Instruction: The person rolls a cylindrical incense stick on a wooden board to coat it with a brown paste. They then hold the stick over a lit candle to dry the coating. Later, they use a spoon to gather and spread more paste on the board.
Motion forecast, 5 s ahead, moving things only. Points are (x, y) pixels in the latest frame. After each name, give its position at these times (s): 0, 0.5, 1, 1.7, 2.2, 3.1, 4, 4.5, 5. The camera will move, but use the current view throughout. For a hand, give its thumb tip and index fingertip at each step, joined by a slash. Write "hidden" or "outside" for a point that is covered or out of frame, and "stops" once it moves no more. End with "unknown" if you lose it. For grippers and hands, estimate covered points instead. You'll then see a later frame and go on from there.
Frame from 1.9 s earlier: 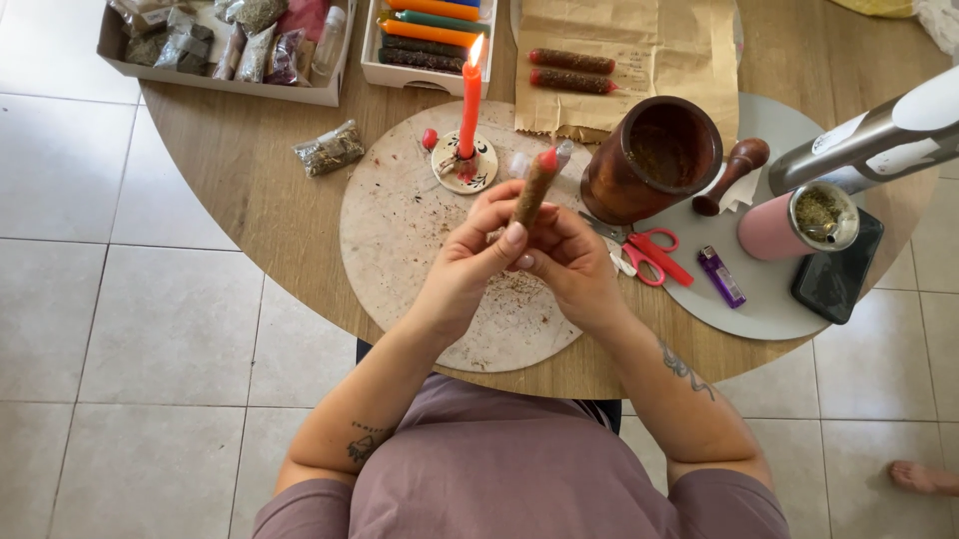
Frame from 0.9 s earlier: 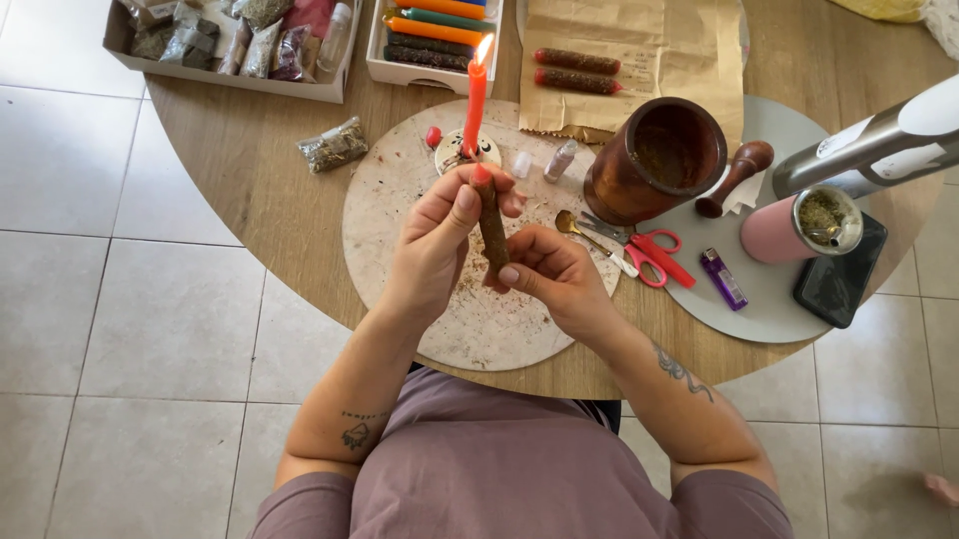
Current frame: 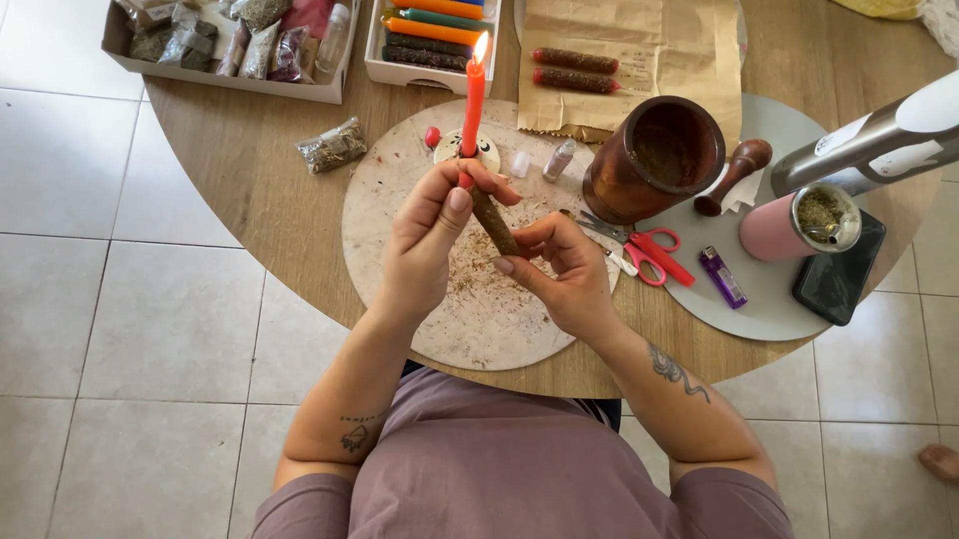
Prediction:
herb-coated red candle: (490, 220) (487, 224) (488, 227) (493, 230) (511, 223) (516, 197) (514, 202) (509, 205) (508, 207)
left hand: (460, 189)/(492, 181) (448, 185)/(486, 192) (455, 188)/(488, 190) (466, 185)/(510, 181) (509, 218)/(544, 203) (535, 217)/(551, 185) (537, 216)/(555, 201) (523, 215)/(539, 204) (518, 207)/(540, 185)
right hand: (498, 264)/(512, 237) (510, 262)/(509, 238) (517, 259)/(497, 247) (516, 263)/(490, 258) (531, 252)/(502, 253) (525, 247)/(517, 227) (519, 250)/(517, 229) (513, 254)/(510, 227) (513, 257)/(513, 237)

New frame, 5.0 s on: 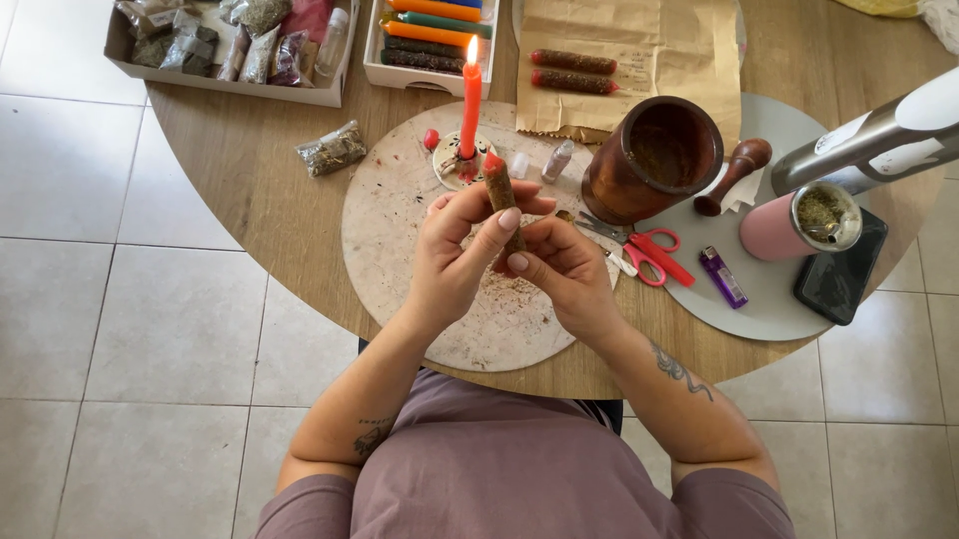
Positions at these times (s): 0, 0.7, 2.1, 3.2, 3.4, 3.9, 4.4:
herb-coated red candle: (503, 208) (504, 207) (535, 194) (546, 168) (548, 175) (551, 186) (540, 160)
left hand: (512, 209)/(534, 186) (511, 199)/(533, 170) (524, 157)/(556, 147) (543, 187)/(572, 159) (546, 192)/(574, 167) (554, 201)/(571, 178) (540, 193)/(553, 164)
right hand: (510, 258)/(510, 239) (510, 256)/(511, 239) (520, 240)/(523, 219) (558, 213)/(537, 207) (560, 214)/(544, 210) (573, 206)/(536, 203) (545, 224)/(531, 204)

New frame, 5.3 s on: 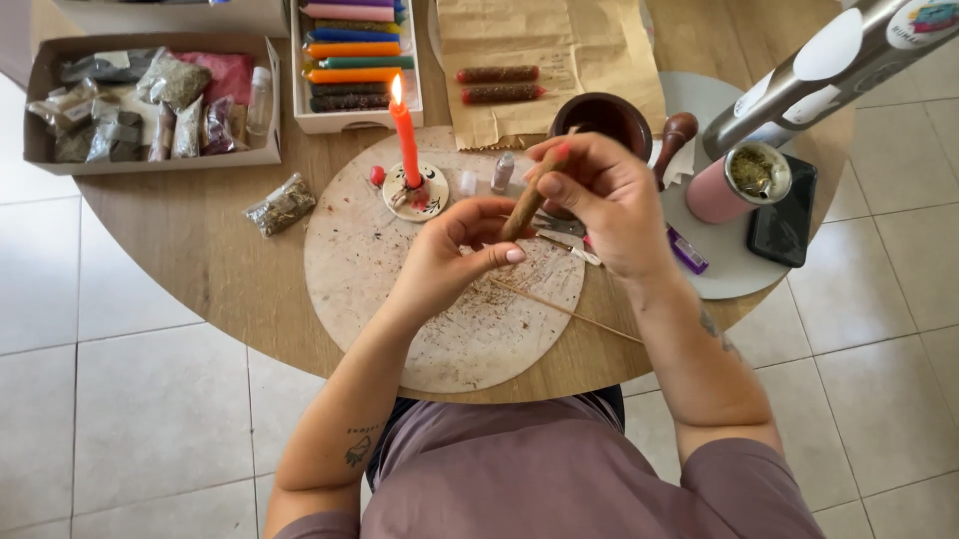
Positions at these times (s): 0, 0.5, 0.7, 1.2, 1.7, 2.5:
herb-coated red candle: (532, 198) (522, 2) (493, 24) (502, 59) stops
left hand: (536, 262)/(526, 206) (520, 279)/(480, 276) (507, 276)/(465, 274) (502, 278)/(461, 276) (498, 268)/(456, 268) (482, 246)/(487, 239)
right hand: (539, 178)/(543, 147) outside outside (532, 47)/(519, 35) (511, 49)/(505, 43) outside

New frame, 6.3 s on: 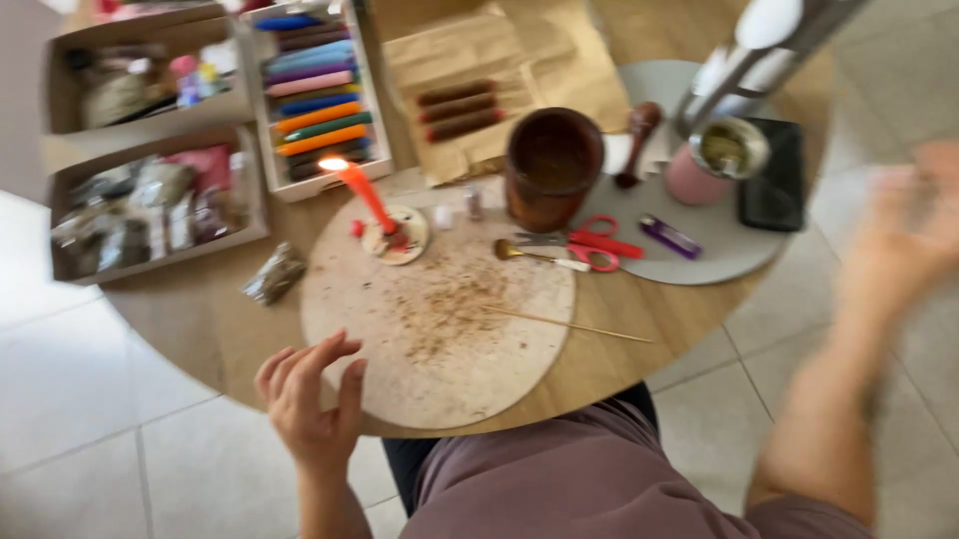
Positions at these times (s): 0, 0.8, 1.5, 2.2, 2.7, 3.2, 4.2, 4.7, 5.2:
steel thermos with stickers: (757, 52) (757, 52) (757, 52) (757, 52) (807, 21) (903, 144) (891, 233) (890, 225) (841, 200)
left hand: (354, 362)/(338, 344) (382, 348)/(371, 334) (365, 334)/(374, 345) (383, 339)/(388, 350) stops
right hand: (839, 189)/(885, 178) (731, 191)/(818, 165) (786, 201)/(830, 177) (764, 174)/(803, 108) (763, 17)/outside (840, 201)/outside (847, 270)/(897, 173) (845, 260)/(899, 159) (810, 253)/(882, 149)

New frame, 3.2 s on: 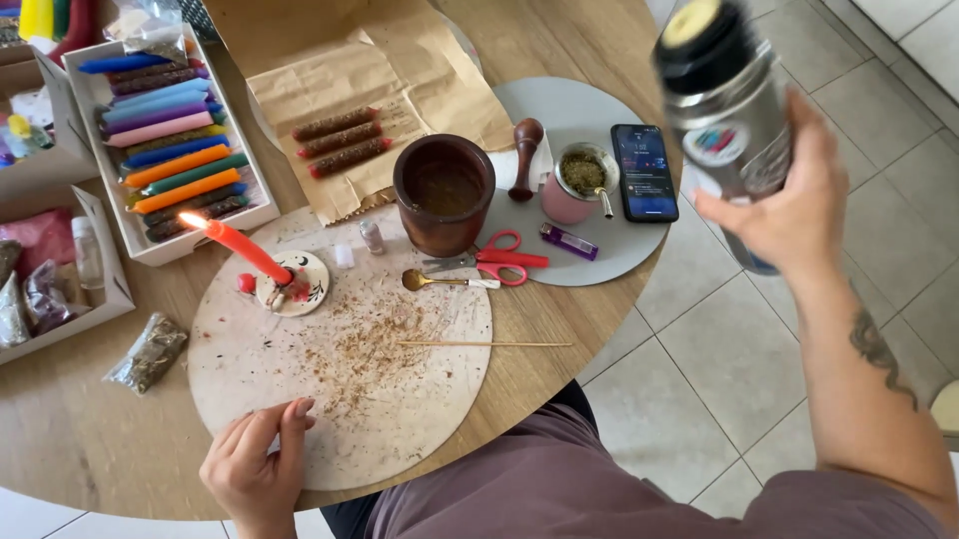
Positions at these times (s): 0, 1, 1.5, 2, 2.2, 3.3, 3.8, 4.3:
steel thermos with stickers: (734, 142) (740, 216) (738, 210) (698, 193) (727, 142) (595, 50) stops
pink mate cup with metal straw: (578, 183) (578, 183) (578, 183) (578, 183) (578, 183) (578, 183) (576, 183) (496, 290)
right hand: (696, 195)/(782, 91) (713, 252)/(734, 166) (710, 244)/(734, 154) (681, 243)/(720, 147) (681, 193)/(760, 106) (642, 178)/(634, 103) (555, 209)/(584, 148) (489, 351)/(500, 235)

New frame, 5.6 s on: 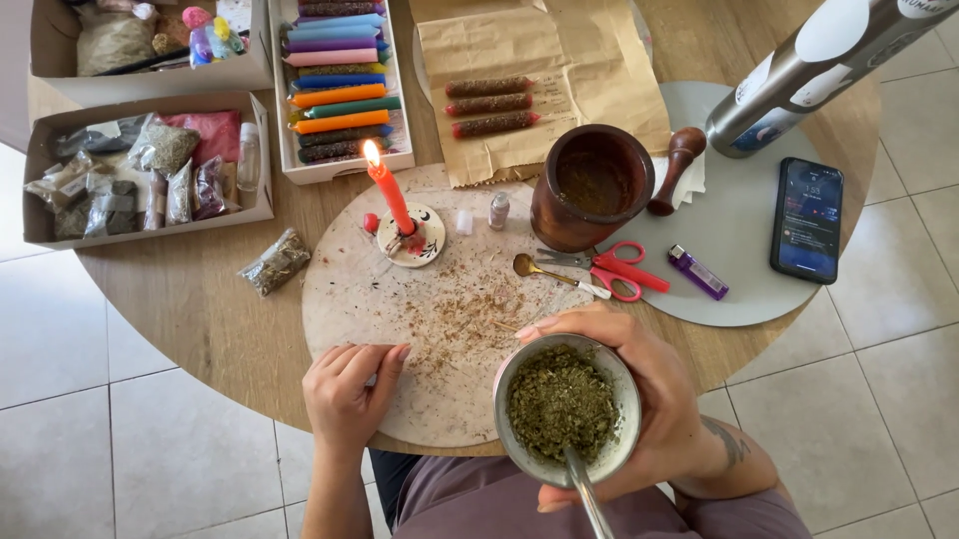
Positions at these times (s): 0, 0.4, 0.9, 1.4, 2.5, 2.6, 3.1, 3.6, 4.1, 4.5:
pink mate cup with metal straw: (566, 407) (574, 398) (571, 400) (712, 280) (746, 189) stops
thin wooden skewer: (592, 347) (592, 347) (592, 347) (592, 347) (592, 347) (592, 347) (596, 337) (594, 344) (641, 281) (684, 321)
left hand: (404, 346)/(395, 363) (405, 347)/(396, 363) (404, 347)/(395, 364) (407, 346)/(398, 364) (383, 329)/(367, 323) (368, 336)/(371, 354) (432, 410)/(427, 400) (427, 329)/(439, 329) (371, 330)/(372, 310) (557, 491)/(564, 394)
right hand: (543, 511)/(557, 331) (550, 505)/(567, 320) (547, 505)/(565, 322) (683, 336)/(755, 226) (756, 259)/(768, 260) (686, 292)/(680, 293) (592, 339)/(615, 341) (618, 347)/(602, 340) (674, 290)/(676, 281) (565, 286)/(573, 277)

